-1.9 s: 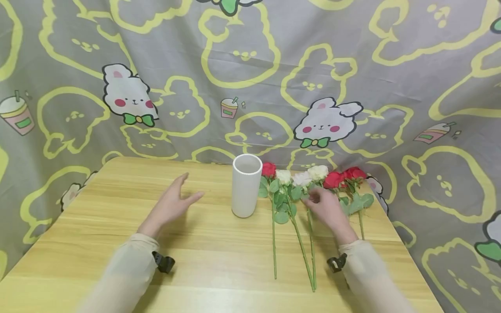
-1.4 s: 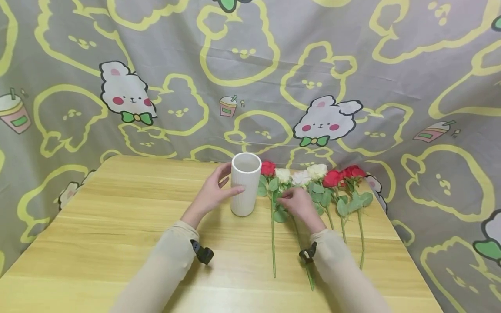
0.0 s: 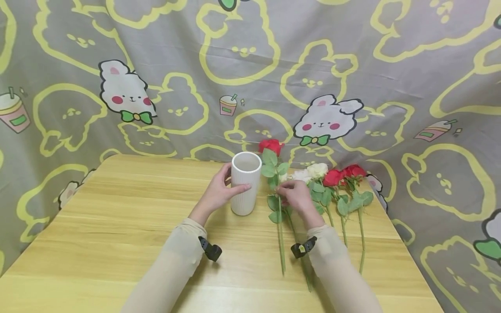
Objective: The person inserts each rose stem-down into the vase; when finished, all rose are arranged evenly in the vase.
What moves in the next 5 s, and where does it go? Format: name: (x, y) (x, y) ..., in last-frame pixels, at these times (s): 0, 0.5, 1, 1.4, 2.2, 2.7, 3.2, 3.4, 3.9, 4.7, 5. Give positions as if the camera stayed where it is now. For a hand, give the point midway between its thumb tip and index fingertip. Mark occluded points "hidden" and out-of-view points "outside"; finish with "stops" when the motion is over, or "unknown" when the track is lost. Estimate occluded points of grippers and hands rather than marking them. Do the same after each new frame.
red rose: (276, 180) (287, 169) (293, 163) (300, 154) (309, 138) (316, 120) (317, 92) (317, 84) (317, 84) (268, 127) (264, 132)
right hand: (278, 189) (288, 181) (291, 176) (293, 170) (302, 149) (305, 128) (306, 104) (304, 98) (297, 99) (260, 136) (253, 142)

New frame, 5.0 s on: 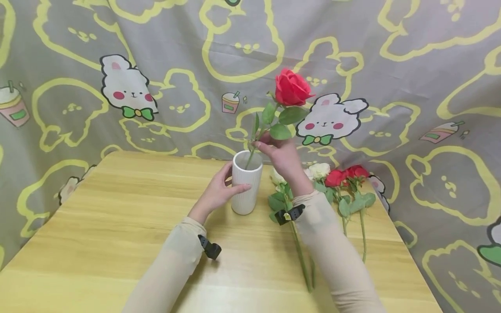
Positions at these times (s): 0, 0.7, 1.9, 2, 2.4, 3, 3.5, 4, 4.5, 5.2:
red rose: (266, 130) (265, 144) stops
cream white rose: (284, 202) (284, 202) (284, 202) (284, 202) (284, 202) (284, 202) (284, 205) (289, 196) (298, 182) (312, 163)
right hand: (255, 141) (253, 153) (290, 181) (292, 185) (292, 194) (286, 204) (284, 207) (292, 196) (298, 182) (315, 163)

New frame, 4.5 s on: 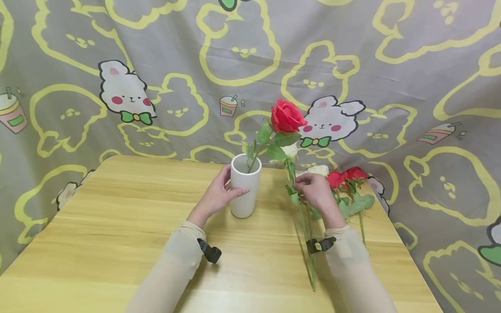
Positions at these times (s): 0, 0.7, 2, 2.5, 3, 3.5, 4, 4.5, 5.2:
cream white rose: (295, 184) (310, 165) (348, 146) (352, 131) (356, 117) (332, 120) (304, 130) (287, 135) (269, 143)
right hand: (297, 184) (313, 165) (359, 136) (367, 124) (371, 113) (340, 115) (313, 125) (292, 133) (271, 144)

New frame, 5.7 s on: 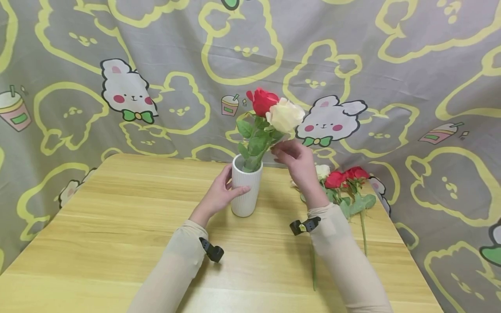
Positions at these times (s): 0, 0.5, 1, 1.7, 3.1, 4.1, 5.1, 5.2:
pale pink rose: (303, 196) (303, 196) (303, 196) (303, 196) (308, 205) (321, 171) (343, 159) (344, 157)
right hand: (276, 148) (289, 153) (306, 166) (317, 197) (313, 210) (323, 181) (331, 165) (332, 164)

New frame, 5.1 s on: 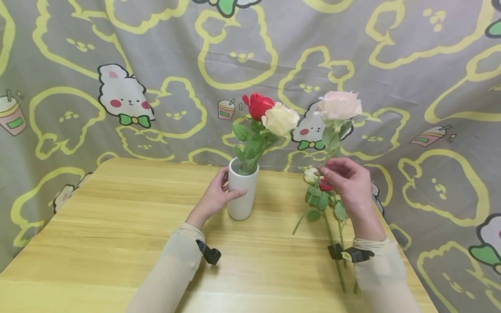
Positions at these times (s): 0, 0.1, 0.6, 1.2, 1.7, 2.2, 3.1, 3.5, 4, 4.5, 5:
pale pink rose: (326, 159) (328, 157) (332, 148) (341, 134) (339, 117) (322, 120) (290, 129) (278, 134) (270, 139) (270, 145) (269, 145)
right hand: (325, 168) (326, 166) (330, 155) (335, 138) (333, 121) (311, 127) (281, 138) (271, 144) (263, 152) (259, 161) (264, 164)

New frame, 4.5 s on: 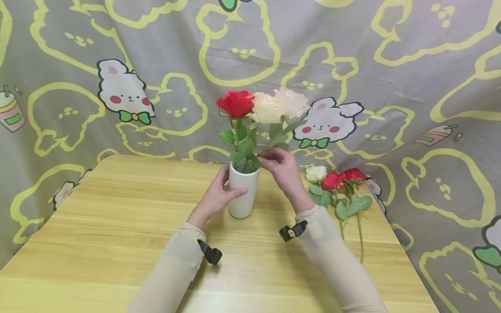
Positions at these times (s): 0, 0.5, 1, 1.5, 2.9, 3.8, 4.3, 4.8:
cream white rose: (323, 202) (323, 202) (323, 202) (323, 202) (323, 202) (322, 202) (324, 194) (330, 184)
right hand: (260, 159) (265, 162) (279, 167) (307, 172) (329, 209) (325, 211) (325, 202) (330, 193)

